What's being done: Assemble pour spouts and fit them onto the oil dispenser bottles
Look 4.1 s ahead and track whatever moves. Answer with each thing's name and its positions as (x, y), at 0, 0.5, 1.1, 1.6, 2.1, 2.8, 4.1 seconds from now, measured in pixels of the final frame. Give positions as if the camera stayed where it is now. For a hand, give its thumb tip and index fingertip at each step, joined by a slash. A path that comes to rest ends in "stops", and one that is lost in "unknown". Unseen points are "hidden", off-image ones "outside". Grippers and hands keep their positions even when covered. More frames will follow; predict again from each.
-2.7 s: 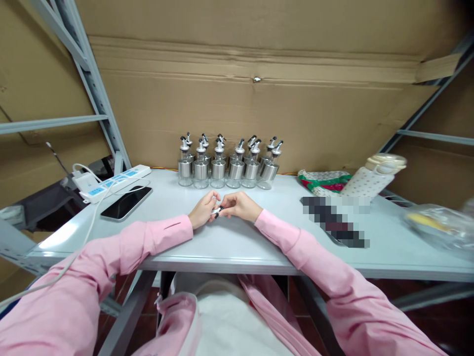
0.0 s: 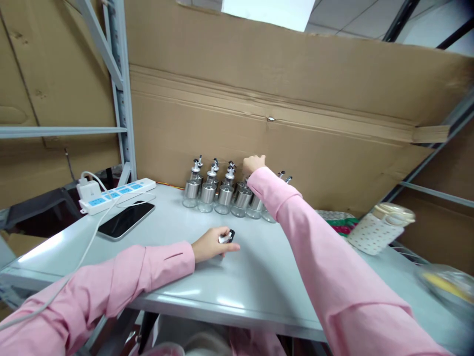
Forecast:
silver and black pour spout: (227, 237) (224, 231) (206, 209) (231, 187) (233, 200) (233, 201) (231, 204)
glass oil bottle with steel sleeve: hidden (242, 174) (241, 211) (229, 239) (227, 241) stops
left hand: (239, 246)/(226, 243) (228, 242)/(225, 235) (222, 206)/(211, 218) (236, 186)/(235, 185) (242, 194)/(239, 201) (239, 204)/(238, 209) (230, 207)/(232, 211)
right hand: (246, 167)/(245, 165) (251, 153)/(248, 154) (262, 179)/(261, 175) (237, 217)/(247, 198) (234, 222)/(241, 200) (228, 227)/(240, 208) (228, 225)/(236, 214)

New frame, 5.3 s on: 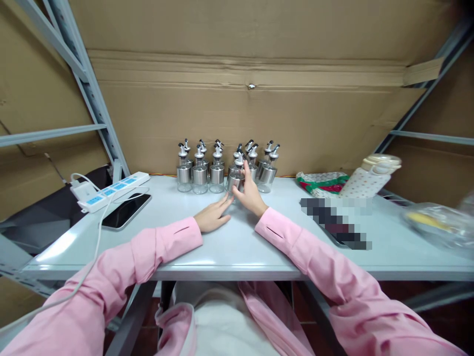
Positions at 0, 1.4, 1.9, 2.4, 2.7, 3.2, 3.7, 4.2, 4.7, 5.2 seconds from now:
silver and black pour spout: (238, 160) (237, 150) stops
glass oil bottle with steel sleeve: (235, 184) (235, 174) stops
left hand: (230, 217)/(234, 197) (240, 205)/(237, 187) (201, 175)/(177, 151) (202, 185)/(177, 160) (202, 184)/(177, 162) (200, 185)/(177, 163) (202, 185)/(176, 163) (198, 184)/(175, 164) (186, 182)/(176, 167) (206, 193)/(212, 182)
right hand: (235, 187)/(246, 161) (235, 190)/(233, 176) (257, 169)/(283, 156) (255, 178)/(273, 163) (253, 180)/(272, 166) (253, 180)/(270, 167) (252, 181)/(276, 166) (235, 185)/(229, 177) (214, 206)/(212, 191) (212, 223)/(212, 202)

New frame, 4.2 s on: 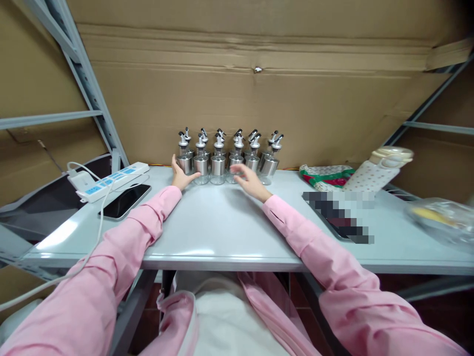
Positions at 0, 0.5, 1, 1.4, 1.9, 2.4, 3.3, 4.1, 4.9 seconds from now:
glass oil bottle with steel sleeve: (185, 165) (185, 165) (185, 165) (185, 165) (185, 165) (185, 165) (187, 175) (204, 186) (224, 201)
silver and black pour spout: (183, 140) (183, 140) (183, 140) (183, 140) (183, 140) (183, 140) (185, 148) (204, 156) (227, 168)
left hand: (199, 175)/(175, 154) (186, 173)/(176, 158) (207, 184)/(213, 174) (224, 207)/(231, 194) (222, 200)/(226, 198) (214, 190)/(216, 179) (166, 160)/(176, 166) (198, 161)/(205, 163) (225, 175)/(228, 172)
right hand: (236, 176)/(231, 169) (215, 198)/(213, 182) (212, 215)/(213, 193) (214, 216)/(211, 201) (216, 207)/(211, 207) (226, 194)/(212, 191) (237, 180)/(230, 179) (238, 179)/(229, 179) (236, 179)/(229, 168)

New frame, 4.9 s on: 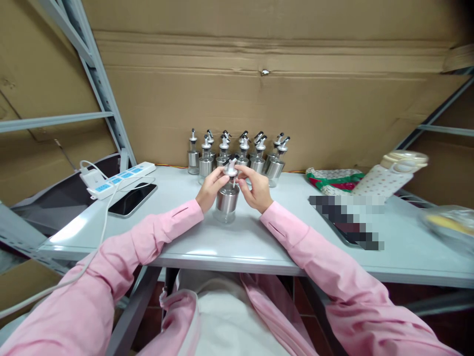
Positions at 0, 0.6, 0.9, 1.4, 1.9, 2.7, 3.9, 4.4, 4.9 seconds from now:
glass oil bottle with steel sleeve: (227, 201) (230, 207) (231, 207) (231, 207) (232, 207) (232, 210) (194, 178) (191, 168) (190, 166)
silver and black pour spout: (231, 169) (235, 174) (235, 174) (236, 172) (236, 170) (237, 168) (259, 160) stops
left hand: (230, 176)/(232, 173) (231, 179)/(238, 168) (231, 178)/(239, 170) (232, 177)/(239, 178) (232, 176)/(240, 182) (231, 173)/(240, 186) (196, 162)/(192, 157) (192, 178)/(180, 161) (190, 183)/(184, 172)
right hand: (240, 180)/(234, 168) (241, 182)/(229, 172) (241, 181)/(230, 172) (242, 178)/(230, 170) (243, 175)/(231, 171) (244, 169)/(234, 175) (273, 151)/(252, 165) (272, 151)/(253, 165) (269, 151)/(251, 167)

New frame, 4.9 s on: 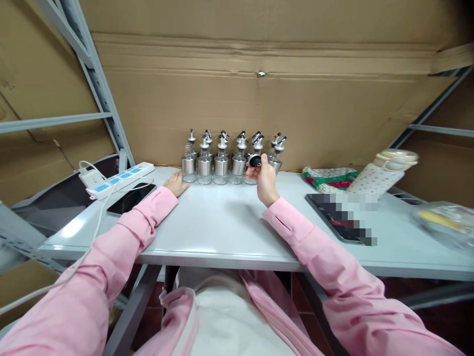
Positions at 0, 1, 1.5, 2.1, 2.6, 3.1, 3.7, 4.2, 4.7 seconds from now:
silver and black pour spout: (254, 160) (220, 192) (217, 199) (218, 202) (221, 204) (220, 203) (218, 199) (217, 196) (220, 202)
black spout lever: hidden hidden hidden hidden hidden (227, 193) (234, 200) (240, 192) hidden
tiny black spout cap: hidden hidden hidden hidden hidden hidden (218, 190) (217, 189) (227, 197)
left hand: (189, 183)/(183, 172) (224, 199)/(221, 186) (219, 205)/(216, 200) (219, 209)/(219, 204) (226, 210)/(219, 213) (229, 210)/(220, 208) (226, 204)/(211, 211) (224, 202)/(212, 210) (228, 207)/(215, 206)
right hand: (266, 151)/(249, 166) (222, 195)/(217, 189) (219, 201)/(224, 197) (216, 204)/(226, 199) (217, 203)/(227, 197) (229, 185)/(232, 191) (239, 197)/(234, 199) (246, 194)/(248, 195) (237, 183)/(231, 183)

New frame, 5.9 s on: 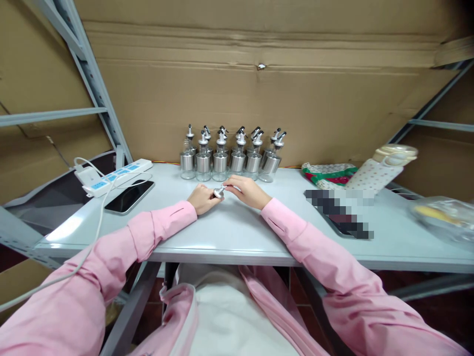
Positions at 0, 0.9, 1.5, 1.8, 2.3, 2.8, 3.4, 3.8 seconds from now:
tiny black spout cap: (224, 187) (233, 179) (241, 199) (242, 202) (244, 203) hidden hidden hidden
right hand: (226, 188)/(222, 188) (232, 175)/(237, 189) (243, 202)/(243, 203) (244, 205)/(242, 204) (229, 192)/(227, 188) (224, 192)/(218, 190) (222, 193)/(222, 188) (220, 195)/(225, 190)

